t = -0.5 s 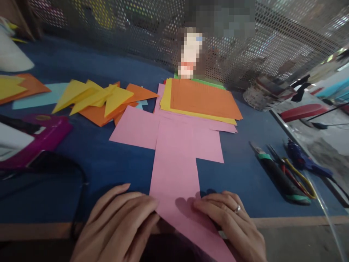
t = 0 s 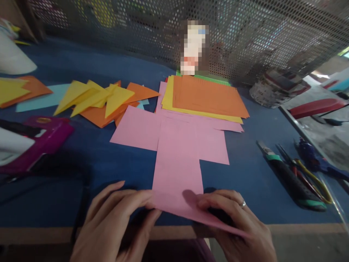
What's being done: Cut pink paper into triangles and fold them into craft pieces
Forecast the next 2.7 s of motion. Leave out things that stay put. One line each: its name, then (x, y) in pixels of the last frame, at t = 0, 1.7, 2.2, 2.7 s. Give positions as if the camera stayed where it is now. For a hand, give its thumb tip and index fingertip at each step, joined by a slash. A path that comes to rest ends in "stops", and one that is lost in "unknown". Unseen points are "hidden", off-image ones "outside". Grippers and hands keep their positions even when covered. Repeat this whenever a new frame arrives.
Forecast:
pink paper strip: (178, 173) (180, 162) stops
right hand: (208, 213)/(204, 201) (203, 183)/(202, 174) (201, 187)/(201, 176) (193, 189)/(199, 165)

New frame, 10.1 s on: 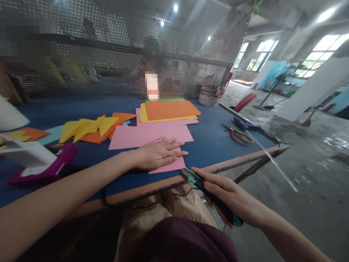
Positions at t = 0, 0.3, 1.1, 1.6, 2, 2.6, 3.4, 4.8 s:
green and black utility knife: (210, 194) (210, 196) (206, 200) (204, 205) (200, 205) (199, 207) (193, 207) (183, 208)
right hand: (203, 181)/(193, 169) (202, 182)/(192, 169) (199, 186)/(190, 172) (196, 190)/(186, 173) (193, 190)/(184, 173) (190, 191)/(181, 174) (184, 190)/(176, 173) (175, 188)/(173, 194)

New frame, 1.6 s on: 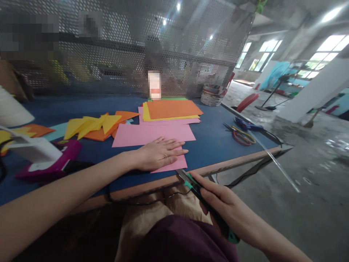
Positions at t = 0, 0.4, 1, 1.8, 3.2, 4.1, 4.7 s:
green and black utility knife: (206, 203) (203, 202) (201, 205) (195, 205) (186, 205) (181, 204) (212, 207)
right hand: (199, 188)/(189, 172) (196, 188)/(187, 172) (193, 188)/(184, 172) (188, 188)/(179, 171) (178, 186)/(176, 192) (176, 187)/(166, 180) (207, 196)/(193, 185)

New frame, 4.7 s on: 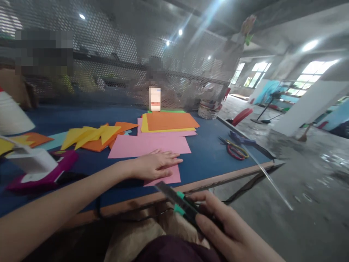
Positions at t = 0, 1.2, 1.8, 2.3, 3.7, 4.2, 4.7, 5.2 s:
pink paper strip: (162, 161) (166, 152) (164, 161) (162, 160) (155, 131) (157, 130) (167, 130) (157, 163)
green and black utility knife: (201, 226) (223, 150) stops
pink paper triangle: hidden (174, 173) (134, 148) (106, 131) stops
left hand: (174, 174)/(183, 161) (166, 171)/(169, 159) (127, 125)/(122, 118) (166, 150)/(161, 138) (139, 126)/(135, 124) (138, 126)/(136, 125) (151, 134)/(153, 129) (162, 148)/(162, 140)
right hand: (196, 213)/(183, 202) (172, 146)/(169, 139) (172, 139)/(171, 135) (175, 139)/(176, 136) (173, 139)/(175, 126) (173, 133)/(173, 139) (183, 125)/(181, 125) (171, 132)/(168, 127)

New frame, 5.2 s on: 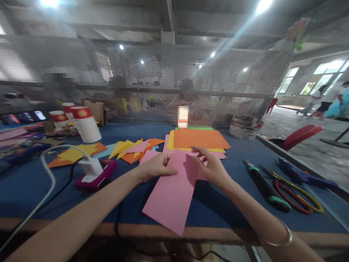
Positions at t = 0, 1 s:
left hand: (180, 173)/(182, 163) (169, 206)/(182, 202)
right hand: (192, 155)/(190, 149) (202, 209)/(192, 209)

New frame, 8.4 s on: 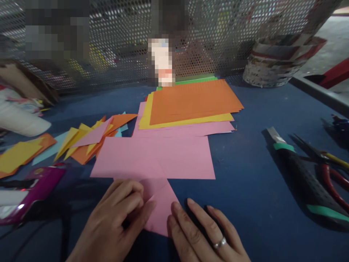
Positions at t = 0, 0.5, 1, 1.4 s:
pink paper strip: (148, 191) (149, 192) (141, 188) (139, 190)
left hand: (153, 203)/(143, 214) (145, 205)/(133, 210) (147, 258)/(168, 233) outside/(149, 231)

